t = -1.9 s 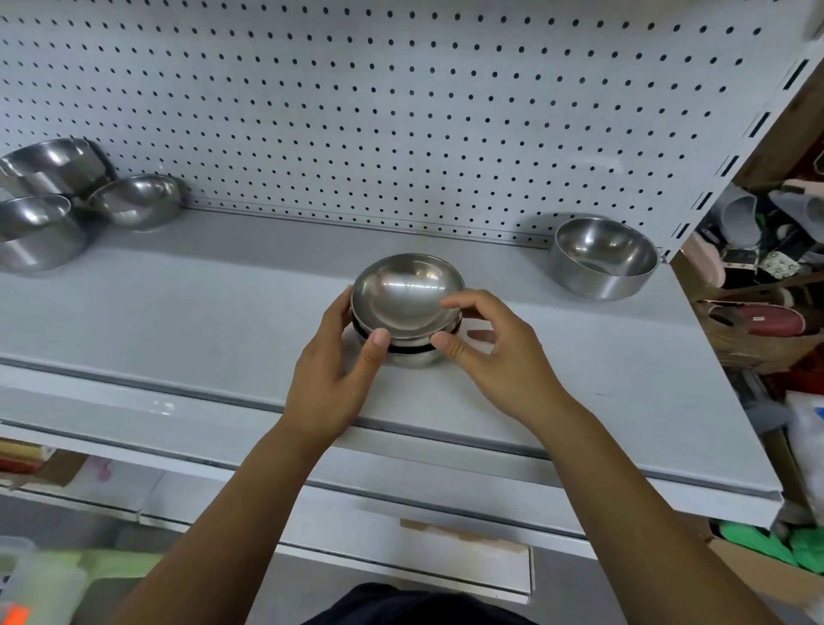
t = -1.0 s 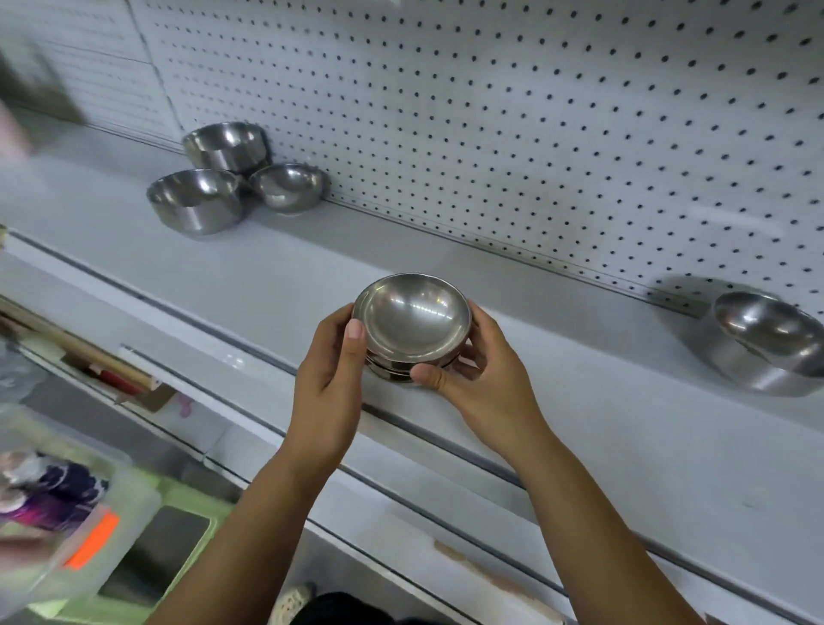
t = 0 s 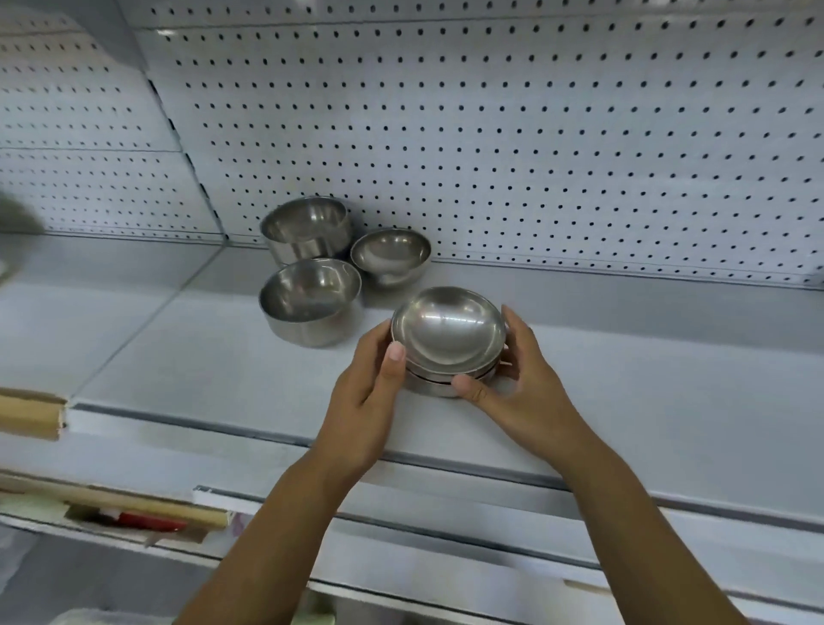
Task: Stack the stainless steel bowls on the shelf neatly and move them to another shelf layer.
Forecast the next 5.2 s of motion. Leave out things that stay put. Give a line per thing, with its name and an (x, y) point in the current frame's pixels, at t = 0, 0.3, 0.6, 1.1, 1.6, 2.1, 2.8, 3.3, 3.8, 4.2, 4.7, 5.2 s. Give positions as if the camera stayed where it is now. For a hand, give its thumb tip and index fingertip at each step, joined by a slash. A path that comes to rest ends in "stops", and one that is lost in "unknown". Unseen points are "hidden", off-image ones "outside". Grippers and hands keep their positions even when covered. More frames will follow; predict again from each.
stack of shallow steel bowls: (448, 340) (439, 326) (456, 314) (465, 314) (465, 312) (465, 330) (464, 342) (458, 334) (456, 335) (460, 334) (501, 327) (498, 331)
shallow steel bowl: (391, 256) (391, 256) (391, 256) (405, 254) (424, 228) (468, 280) (470, 296) (465, 296) (464, 297) (467, 295) (514, 287) (509, 289)
deep steel bowl: (308, 229) (308, 229) (308, 229) (308, 229) (308, 229) (308, 229) (308, 229) (308, 229) (305, 221) (319, 207) (403, 252) (405, 274)
left hand: (395, 343)/(408, 318) (352, 308)/(355, 288) (386, 255)/(384, 238) (402, 285)/(387, 280) (417, 239)/(410, 241) (440, 308)/(434, 305) (428, 314)/(438, 310) (351, 230)/(323, 249) (335, 234)/(328, 248) (332, 219)/(324, 246) (410, 267)/(414, 266) (416, 295)/(414, 299)
right hand: (452, 388)/(491, 303) (410, 373)/(495, 284) (421, 353)/(509, 283) (431, 353)/(519, 287) (431, 353)/(515, 284) (430, 353)/(506, 288) (431, 352)/(502, 288) (428, 349)/(500, 288) (428, 348)/(500, 289) (430, 347)/(503, 287) (462, 326)/(547, 290) (459, 328)/(545, 290)

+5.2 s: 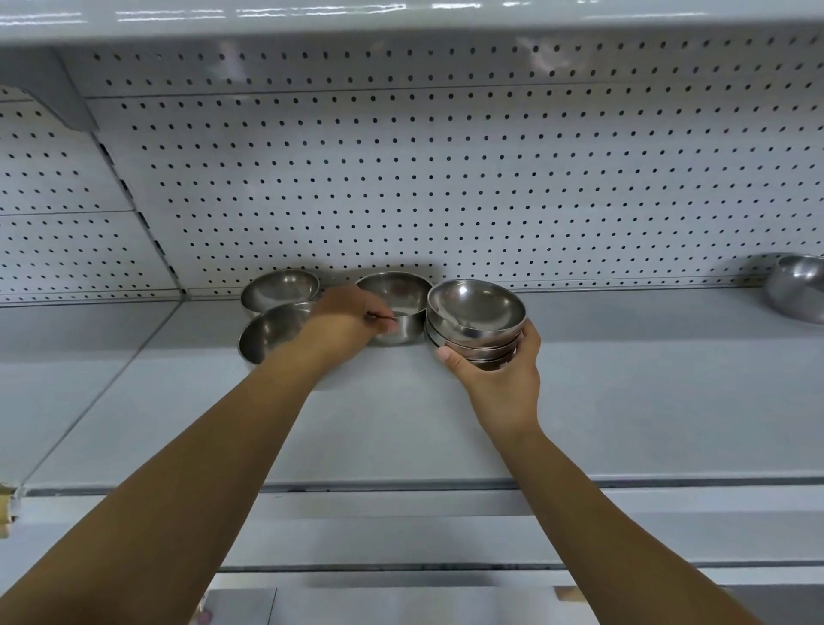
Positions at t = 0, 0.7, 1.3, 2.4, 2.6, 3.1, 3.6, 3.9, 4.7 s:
stack of shallow steel bowls: (474, 350) (462, 349) (452, 352) (444, 359) (448, 365) (451, 369) (448, 368) stops
shallow steel bowl: (476, 312) (466, 310) (455, 315) (443, 322) (453, 338) (450, 351) (447, 350) stops
shallow steel bowl: (279, 291) (279, 291) (285, 277) (393, 249) (440, 283) (469, 308) (459, 303) (450, 302) (435, 300)
deep steel bowl: (394, 307) (377, 299) stops
left hand: (392, 327)/(391, 331) (319, 270)/(310, 283) (331, 295)/(300, 305) (398, 278)/(367, 289) (430, 318)/(412, 317) (425, 331)/(425, 321) (419, 333)/(416, 290) (430, 339)/(400, 273) (419, 339)/(391, 278)
right hand: (439, 352)/(508, 309) (433, 357)/(491, 310) (427, 366)/(485, 311) (419, 375)/(475, 312) (418, 378)/(476, 314) (422, 380)/(475, 320) (422, 380)/(475, 316) (440, 356)/(485, 304) (420, 386)/(472, 321)

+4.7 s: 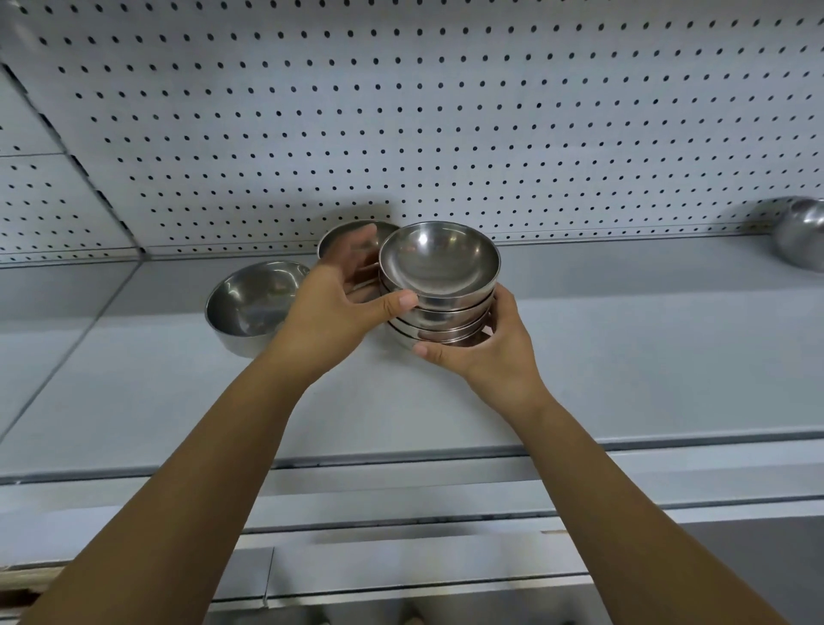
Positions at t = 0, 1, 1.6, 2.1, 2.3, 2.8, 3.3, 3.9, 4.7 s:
stack of shallow steel bowls: (439, 334) outside outside hidden hidden hidden hidden hidden hidden
shallow steel bowl: (439, 316) outside outside hidden hidden hidden hidden hidden hidden
shallow steel bowl: (439, 264) outside outside hidden hidden hidden hidden hidden hidden
left hand: (412, 303)/(378, 233) outside outside outside unknown
right hand: (414, 353)/(469, 280) outside outside unknown

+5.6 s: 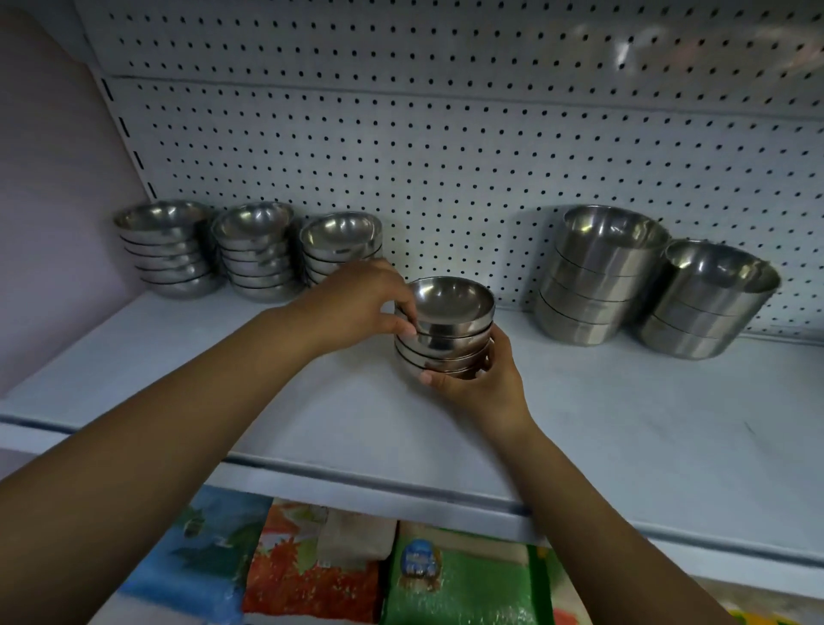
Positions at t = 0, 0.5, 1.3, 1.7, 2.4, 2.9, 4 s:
stack of shallow steel bowls: (444, 363) (445, 320) (441, 303) (440, 304) hidden hidden hidden
shallow steel bowl: (445, 344) (445, 303) (441, 286) (439, 285) hidden hidden hidden
shallow steel bowl: (447, 305) (446, 270) (440, 254) (437, 258) hidden hidden hidden
left hand: (416, 337)/(418, 324) (418, 299)/(415, 288) (403, 288)/(399, 271) (334, 371)/(319, 331) unknown
right hand: (421, 381)/(472, 319) (428, 339)/(462, 289) (426, 321)/(452, 286) (421, 356)/(440, 314) unknown

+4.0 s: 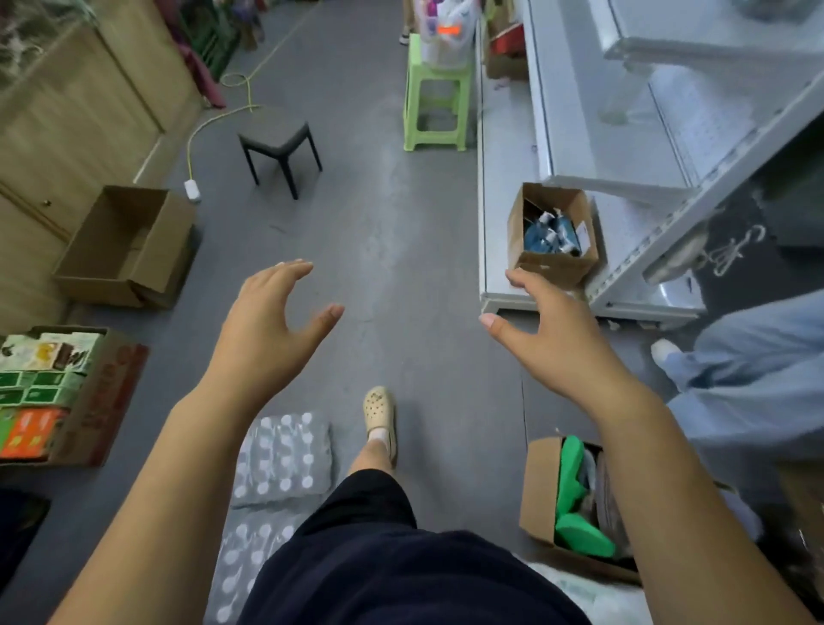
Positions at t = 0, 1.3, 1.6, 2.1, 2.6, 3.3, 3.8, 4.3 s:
left hand: (338, 299)/(309, 256) outside outside outside outside outside outside outside
right hand: (485, 303)/(506, 256) outside outside outside outside outside outside outside

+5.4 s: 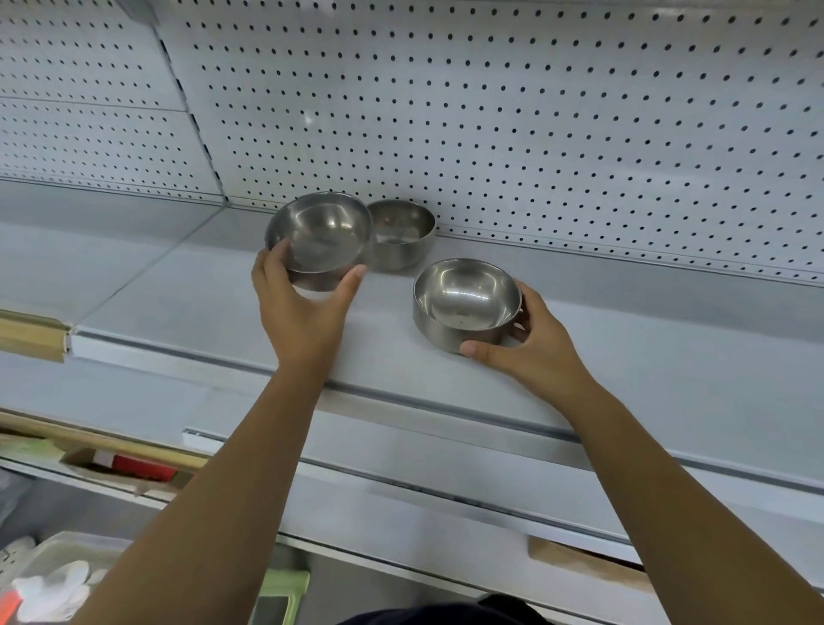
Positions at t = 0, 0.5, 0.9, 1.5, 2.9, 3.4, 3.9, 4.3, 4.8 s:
deep steel bowl: (400, 233) (400, 233) (400, 233) (400, 233) (393, 193) (467, 233) (468, 248) (468, 249) (475, 250)
deep steel bowl: (321, 241) (444, 259) (465, 279) (470, 276) (467, 276) (466, 300) (464, 307) (464, 308) (470, 313)
deep steel bowl: (466, 304) (469, 319) (460, 334) (464, 331) (461, 326) (462, 329) (465, 329) (467, 331) (473, 335)
left hand: (367, 269)/(297, 241) (444, 287)/(409, 237) (454, 310)/(433, 247) (434, 283)/(412, 244) (377, 222)/(359, 207) (448, 263)/(427, 242) (450, 277)/(426, 209) (459, 290)/(439, 222) (472, 293)/(444, 220)

